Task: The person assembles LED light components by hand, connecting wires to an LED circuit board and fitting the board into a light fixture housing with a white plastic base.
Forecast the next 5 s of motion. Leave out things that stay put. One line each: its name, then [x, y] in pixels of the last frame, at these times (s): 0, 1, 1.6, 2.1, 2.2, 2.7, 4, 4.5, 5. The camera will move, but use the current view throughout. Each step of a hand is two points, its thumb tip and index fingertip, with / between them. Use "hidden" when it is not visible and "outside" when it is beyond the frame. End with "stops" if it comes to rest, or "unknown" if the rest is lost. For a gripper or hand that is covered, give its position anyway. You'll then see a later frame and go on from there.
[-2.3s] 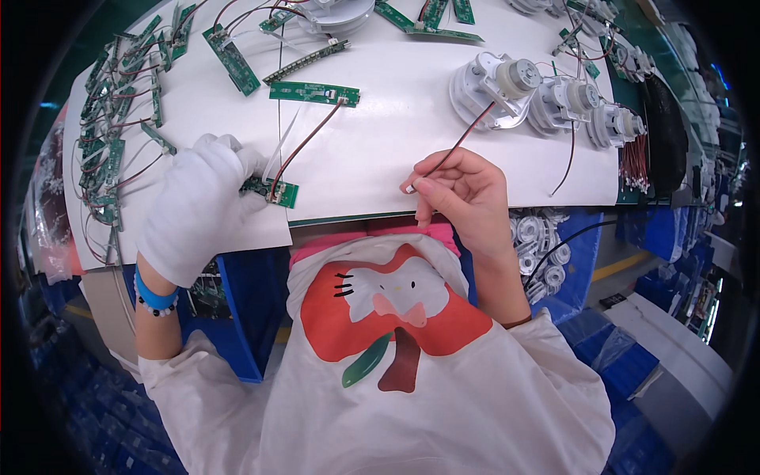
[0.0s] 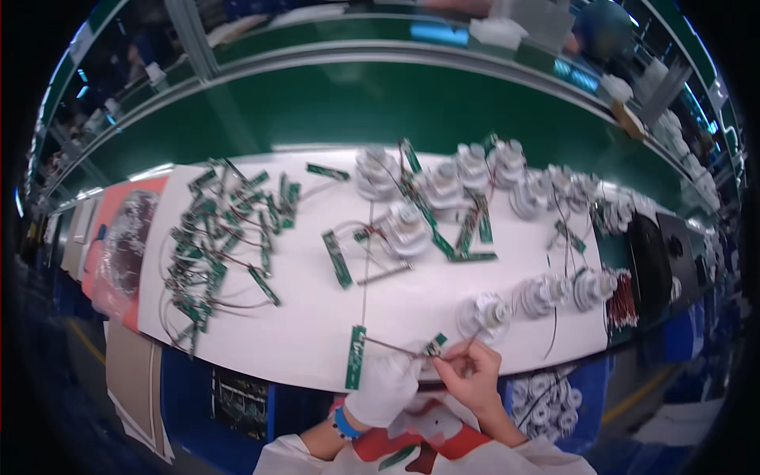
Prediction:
wired pair of green circuit boards: [432, 348] [440, 356] [409, 344] [391, 344] [392, 341] [391, 332] [422, 343] stops
left hand: [419, 367]/[418, 358] [423, 360]/[422, 359] [389, 359]/[398, 344] [382, 351]/[395, 339] [378, 348]/[387, 334] [392, 343]/[390, 351] [401, 351]/[412, 340] [407, 356]/[417, 340] [410, 353]/[416, 336]
right hand: [434, 361]/[447, 351] [446, 354]/[445, 342] [442, 368]/[445, 341] [502, 310]/[496, 297] [508, 298]/[503, 282] [533, 278]/[528, 269] [477, 343]/[472, 337] [447, 350]/[447, 349] [443, 350]/[443, 350]

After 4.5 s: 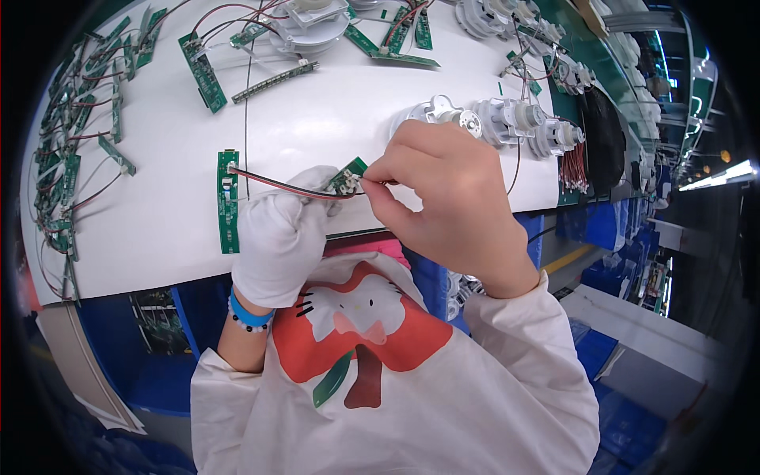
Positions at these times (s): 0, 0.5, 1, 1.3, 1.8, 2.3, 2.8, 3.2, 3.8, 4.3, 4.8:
white plastic base with motor: [437, 119] [437, 119] [437, 119] [437, 119] [437, 119] [441, 126] outside [461, 35] [477, 52] stops
wired pair of green circuit boards: [347, 179] [345, 176] [347, 183] [336, 197] [327, 186] [319, 180] [559, 3] [422, 88] [418, 108] stops
left hand: [318, 200]/[331, 173] [322, 195]/[330, 166] [320, 210]/[328, 174] [313, 214]/[321, 182] [305, 206]/[312, 177] [306, 200]/[308, 167] [329, 200]/[327, 167] [319, 187]/[310, 163] [310, 183]/[301, 152] [317, 192]/[314, 161] [307, 209]/[307, 178]
right hand: [383, 182]/[384, 179] [375, 184]/[376, 181] [366, 187]/[375, 173] [352, 203]/[351, 174] [425, 187]/[453, 89] [397, 152]/[489, 93] [510, 1]/outside [445, 63]/[469, 25] [519, 61]/[531, 43] [556, 179]/[568, 163] [468, 188]/[453, 185]

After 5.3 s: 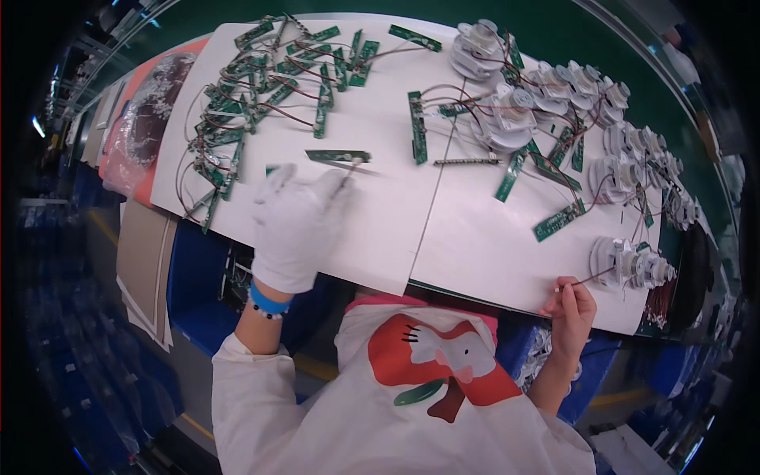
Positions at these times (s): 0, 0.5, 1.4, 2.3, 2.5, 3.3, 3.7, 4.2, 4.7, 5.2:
wired pair of green circuit boards: [280, 175] [390, 255] [447, 210] [524, 272] [525, 272] [521, 267] [517, 279] [509, 294] [484, 280] [480, 265]
left hand: [329, 192]/[331, 168] [371, 232]/[383, 210] [414, 231]/[413, 215] [504, 281]/[504, 270] [505, 281]/[505, 269] [500, 282]/[501, 272] [487, 294]/[499, 272] [478, 294]/[498, 279] [464, 277]/[474, 258] [467, 269]/[476, 252]
right hand: [567, 285]/[557, 281] [565, 285]/[564, 272] [559, 287]/[560, 276] [533, 286]/[542, 291] [532, 285]/[542, 288] [526, 279]/[537, 282] [515, 295]/[536, 265] [505, 303]/[528, 288] [588, 308]/[580, 295] [634, 300]/[629, 289]

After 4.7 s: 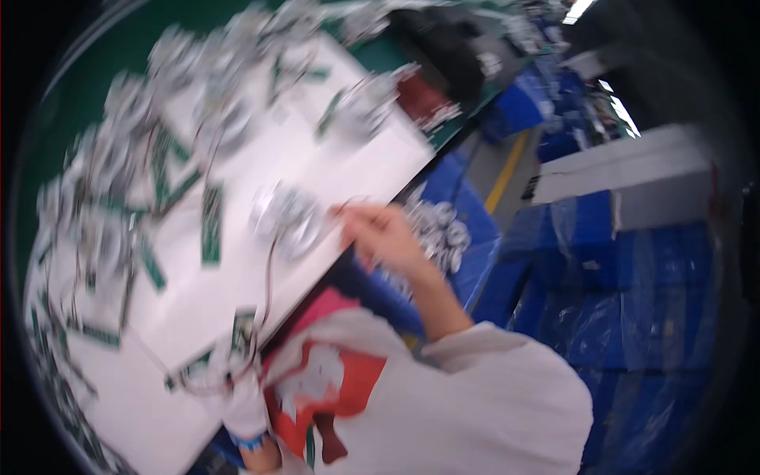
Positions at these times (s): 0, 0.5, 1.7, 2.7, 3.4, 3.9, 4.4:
wired pair of green circuit boards: [242, 335] [227, 332] [235, 318] [241, 321] [250, 300] [237, 295] [237, 294]
left hand: [230, 356]/[217, 337] [223, 352]/[214, 330] [240, 348]/[225, 331] [244, 345]/[228, 329] [250, 326]/[232, 311] [236, 323]/[217, 309] [243, 314]/[228, 293]
right hand: [333, 221]/[319, 219] [358, 157]/[342, 157] [248, 308]/[234, 307] [258, 305]/[254, 305] [260, 280]/[254, 282] [234, 274]/[225, 269] [236, 278]/[223, 273]

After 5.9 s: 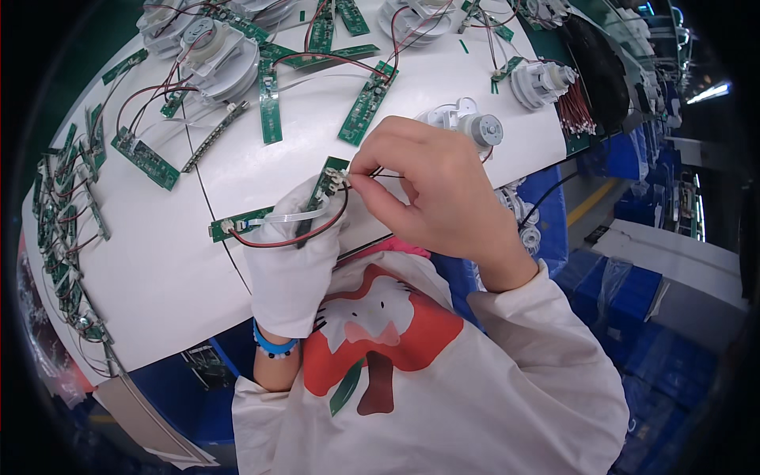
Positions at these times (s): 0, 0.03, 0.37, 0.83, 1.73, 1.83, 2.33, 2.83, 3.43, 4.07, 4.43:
white plastic base with motor: [465, 125] [465, 125] [465, 125] [465, 125] [465, 125] [465, 125] [465, 125] [473, 83] [496, 37] stops
wired pair of green circuit boards: [327, 186] [327, 188] [329, 191] [335, 193] [344, 201] [344, 202] [303, 204] [357, 155] [402, 165] [476, 109] [465, 64]
left hand: [335, 218]/[324, 187] [335, 219]/[324, 188] [333, 226]/[319, 181] [332, 219]/[327, 180] [340, 224]/[334, 183] [346, 223]/[343, 179] [312, 217]/[296, 186] [337, 221]/[308, 168] [332, 233]/[336, 200] [335, 226]/[338, 196] [328, 229]/[327, 197]
right hand: [364, 184]/[370, 176] [364, 184]/[371, 177] [360, 185]/[368, 178] [369, 185]/[377, 184] [363, 200]/[360, 179] [361, 198]/[362, 178] [422, 194]/[481, 87] [457, 121]/[535, 82] [407, 168]/[423, 126] [456, 97]/[466, 72] [456, 78]/[467, 45]

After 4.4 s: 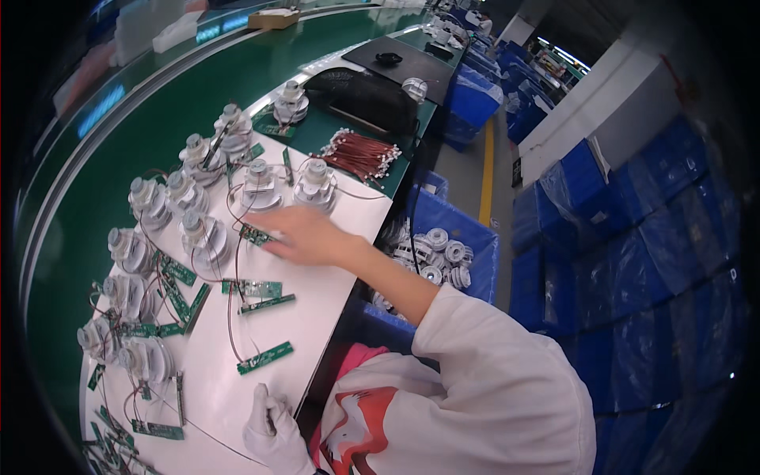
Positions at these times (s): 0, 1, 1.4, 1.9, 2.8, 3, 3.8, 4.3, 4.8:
white plastic base with motor: [313, 186] [332, 221] [253, 436] [214, 413] [220, 413] stops
wired pair of green circuit boards: hidden hidden hidden hidden outside outside hidden hidden [240, 471]
left hand: [273, 405]/[260, 386] [281, 395]/[269, 382] [251, 442]/[204, 423] [243, 420]/[186, 425] outside unknown
right hand: [264, 247]/[250, 220] [364, 169]/[350, 188] [296, 452]/[286, 449] [286, 438]/[270, 442] [296, 419]/[289, 425] [295, 417]/[289, 423] [290, 423]/[286, 425] [296, 418]/[287, 423] [296, 432]/[276, 437]

